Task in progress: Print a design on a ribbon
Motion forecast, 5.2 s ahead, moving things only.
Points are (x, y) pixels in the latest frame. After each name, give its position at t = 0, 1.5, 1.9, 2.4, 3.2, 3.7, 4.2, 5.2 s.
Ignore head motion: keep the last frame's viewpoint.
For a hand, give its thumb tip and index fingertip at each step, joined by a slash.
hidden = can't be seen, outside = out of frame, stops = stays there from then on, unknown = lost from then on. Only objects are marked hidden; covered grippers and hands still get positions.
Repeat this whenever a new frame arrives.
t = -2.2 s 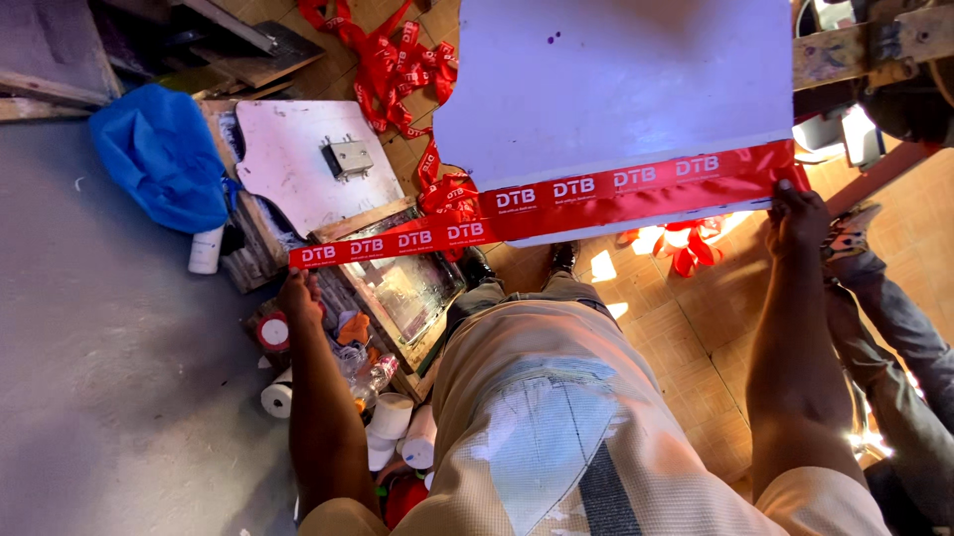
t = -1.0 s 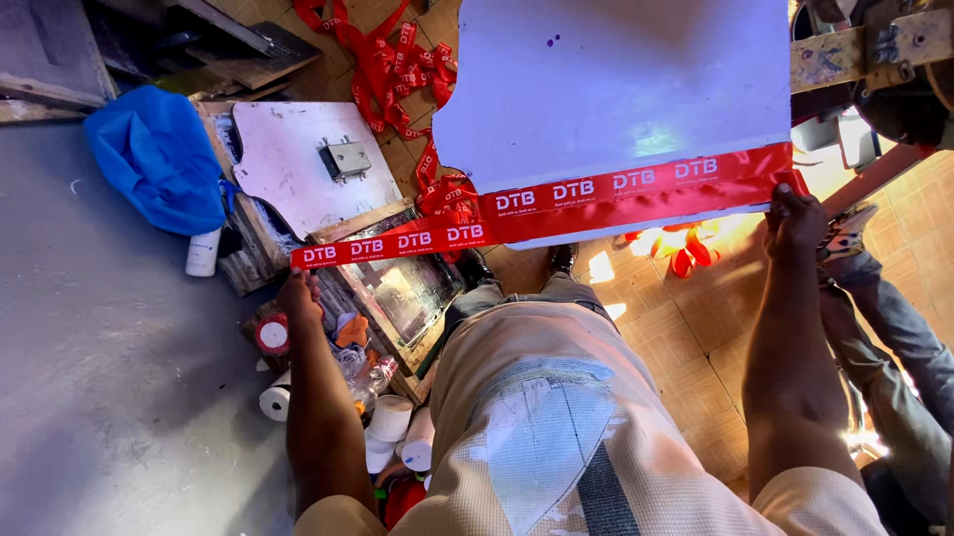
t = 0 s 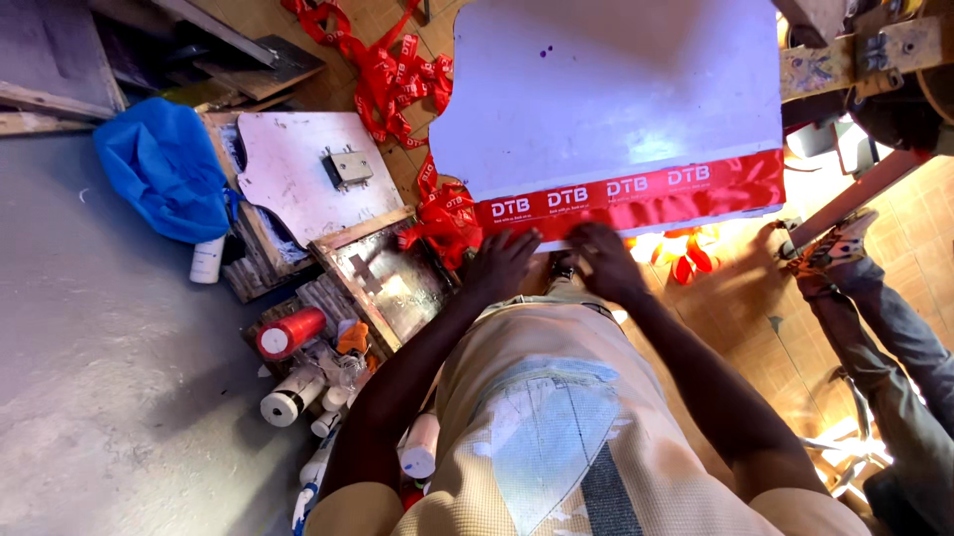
red satin ribbon: (626, 213) (525, 205) stops
red satin ribbon: (623, 188) (616, 194) (628, 218) (576, 208) (564, 201) (561, 202) (567, 202) (599, 196)
left hand: (533, 262)/(540, 237) (481, 229)/(483, 232) (444, 228)/(444, 227) (328, 258)/(327, 251) (288, 260)/(288, 253) (287, 261)/(288, 254) (289, 261)/(291, 257) (518, 232)/(518, 209)
right hand: (568, 259)/(572, 240) (815, 169)/(826, 172) (953, 198)/(943, 177) (799, 164)/(804, 169) (772, 168)/(779, 183) (772, 170)/(780, 185) (770, 168)/(784, 186) (630, 204)/(639, 187)

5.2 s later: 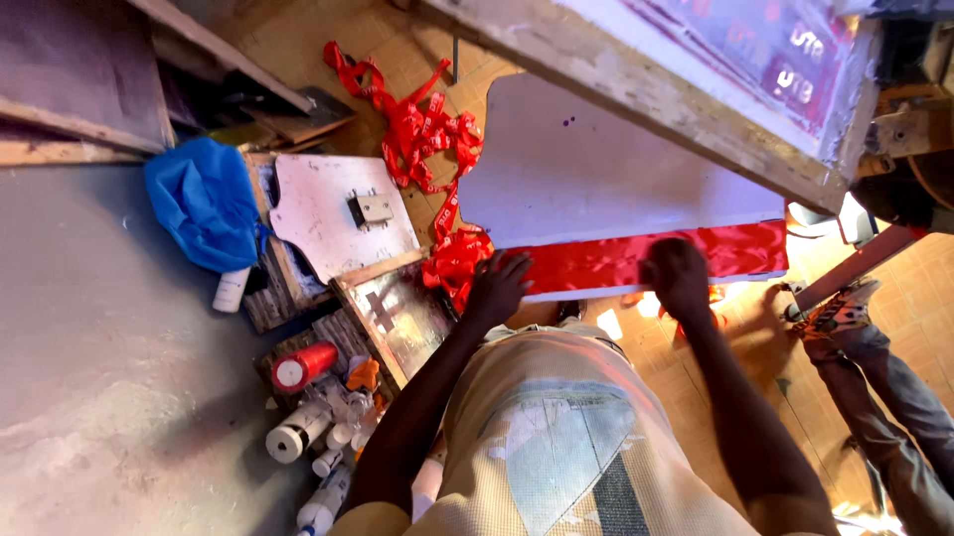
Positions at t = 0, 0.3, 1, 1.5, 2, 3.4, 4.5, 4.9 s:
wooden screen printing frame: (701, 67) (701, 67) (679, 63) (682, 150) (616, 212) (590, 197) (578, 202) (573, 207)
small dark-handled squeegee: hidden hidden (942, 23) (942, 23) (819, 161) (743, 235) (494, 260) (640, 244)
left hand: (531, 280)/(532, 258) (507, 277)/(511, 269) (521, 269)/(533, 274) (421, 269)/(451, 293) (453, 314)/(455, 324) (458, 297)/(465, 303) (457, 293)/(465, 292) (458, 296)/(465, 303)
right hand: (639, 260)/(648, 245) (699, 226)/(703, 221) (709, 210)/(720, 202) (697, 346)/(709, 324) (793, 179)/(809, 180) (740, 247)/(757, 243) (521, 285)/(525, 275) (660, 254)/(665, 259)

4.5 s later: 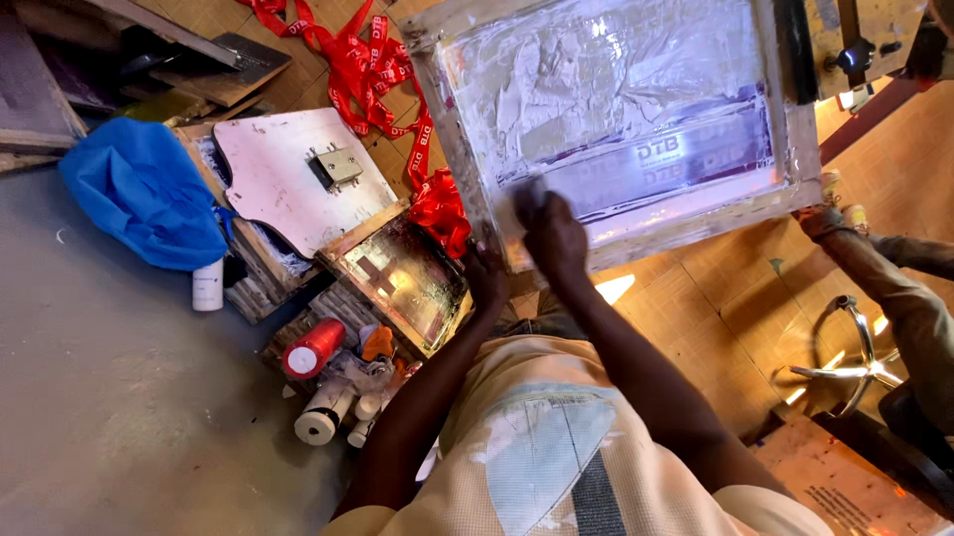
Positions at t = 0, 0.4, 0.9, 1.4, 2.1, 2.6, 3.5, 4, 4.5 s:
wooden screen printing frame: (611, 112) (607, 118) (615, 116) (612, 113) (605, 116) (616, 118) (809, 124) (800, 101) (752, 59)
small dark-handled squeegee: (525, 198) (672, 150) (713, 144) (514, 201) (763, 67) (764, 41) outside hidden hidden
left hand: (479, 242)/(484, 240) (481, 245)/(487, 251) (481, 245)/(477, 238) (487, 251)/(489, 255) (482, 249)/(488, 253) (480, 254)/(488, 268) (502, 214)/(499, 232) (512, 231)/(518, 246) (514, 231)/(530, 238)
right hand: (548, 220)/(551, 208) (691, 157)/(695, 162) (716, 157)/(723, 157) (519, 230)/(528, 220) (762, 78)/(772, 63) (785, 43)/(801, 24) (757, 313)/(795, 296) (784, 264)/(817, 230) (868, 188)/(871, 189)

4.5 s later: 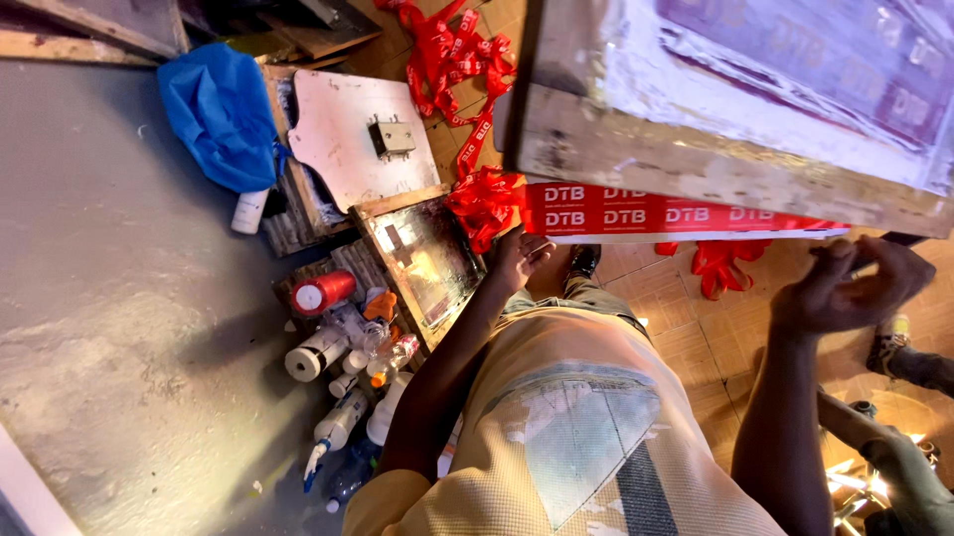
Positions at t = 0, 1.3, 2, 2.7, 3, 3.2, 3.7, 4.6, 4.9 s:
red satin ribbon: (648, 222) (705, 220) (634, 223) (616, 218) (615, 217) (619, 215) (628, 216) (653, 217) (671, 221)
wooden screen printing frame: (760, 82) (952, 79) stops
left hand: (526, 222)/(540, 233) (553, 228)/(560, 226) (374, 238)/(373, 231) (328, 237)/(329, 229) (330, 239)/(331, 228) (330, 235)/(334, 227) (335, 235)/(339, 228) (521, 235)/(516, 211) (562, 239)/(576, 213)
right hand: (857, 243)/(862, 246) (898, 236)/(908, 232) (863, 216)/(871, 220) (831, 209)/(841, 223) (834, 207)/(846, 226) (838, 204)/(847, 223) (838, 204)/(853, 225) (726, 223)/(715, 214) (669, 230)/(664, 216)

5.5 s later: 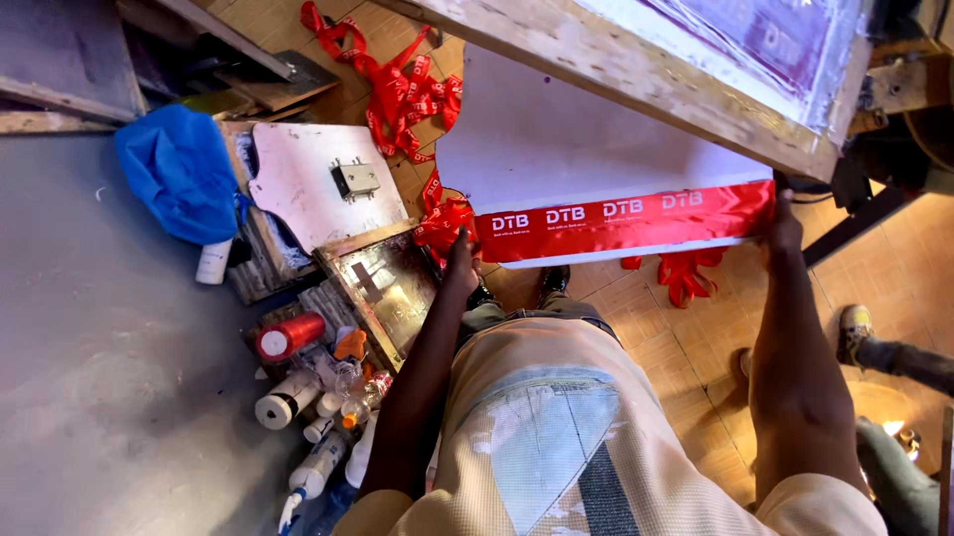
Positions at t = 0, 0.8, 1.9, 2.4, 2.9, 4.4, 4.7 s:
red satin ribbon: (620, 208) (620, 210) (559, 220) (555, 218) (556, 218) (590, 211) (590, 211)
left hand: (459, 225)/(480, 237) (480, 237)/(481, 244) (306, 260)/(307, 257) (283, 258)/(287, 259) (280, 253)/(281, 253) (510, 246)/(506, 220) (487, 249)/(477, 232)
right hand: (784, 185)/(758, 203) (794, 216)/(804, 215) (778, 205)/(785, 198) (766, 195)/(781, 210) (771, 194)/(782, 211) (609, 235)/(612, 219) (679, 211)/(683, 200)

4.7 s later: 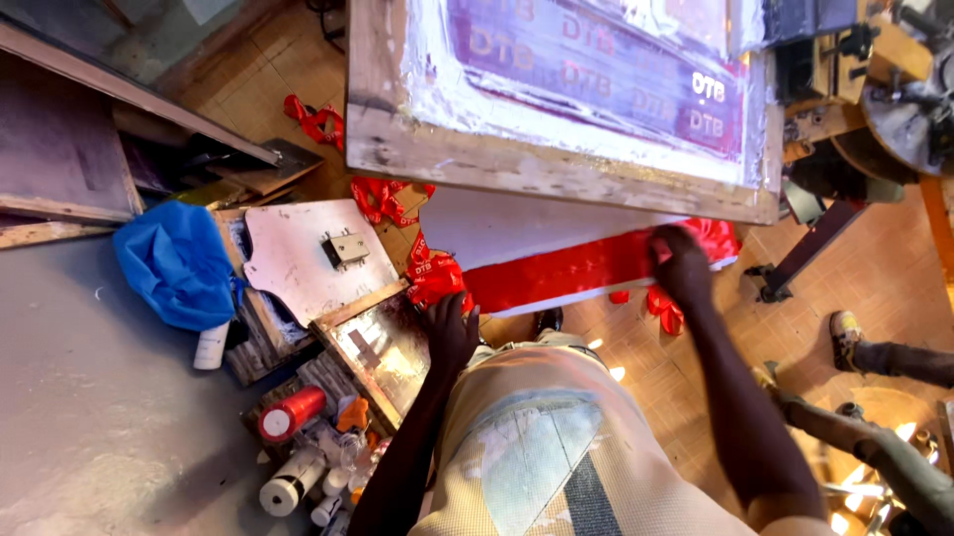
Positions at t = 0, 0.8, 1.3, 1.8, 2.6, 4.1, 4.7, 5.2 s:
wooden screen printing frame: (574, 82) (575, 74) (574, 146) (557, 220) (561, 214) (551, 213) (556, 218) (553, 221)
small dark-handled squeegee: (805, 18) (805, 18) (805, 18) (733, 135) (569, 209) (671, 242) (629, 240) (537, 264)
left hand: (478, 305)/(466, 290) (481, 308)/(490, 305) (372, 294)/(410, 295) (423, 331)/(434, 340) (429, 312)/(439, 317) (434, 319)/(443, 321) stops
right hand: (648, 249)/(650, 239) (643, 225)/(639, 223) (641, 339)/(643, 324) (731, 157)/(744, 150) (587, 216)/(600, 210) (688, 249)/(706, 244) (658, 248)/(658, 243) (580, 279)/(583, 274)

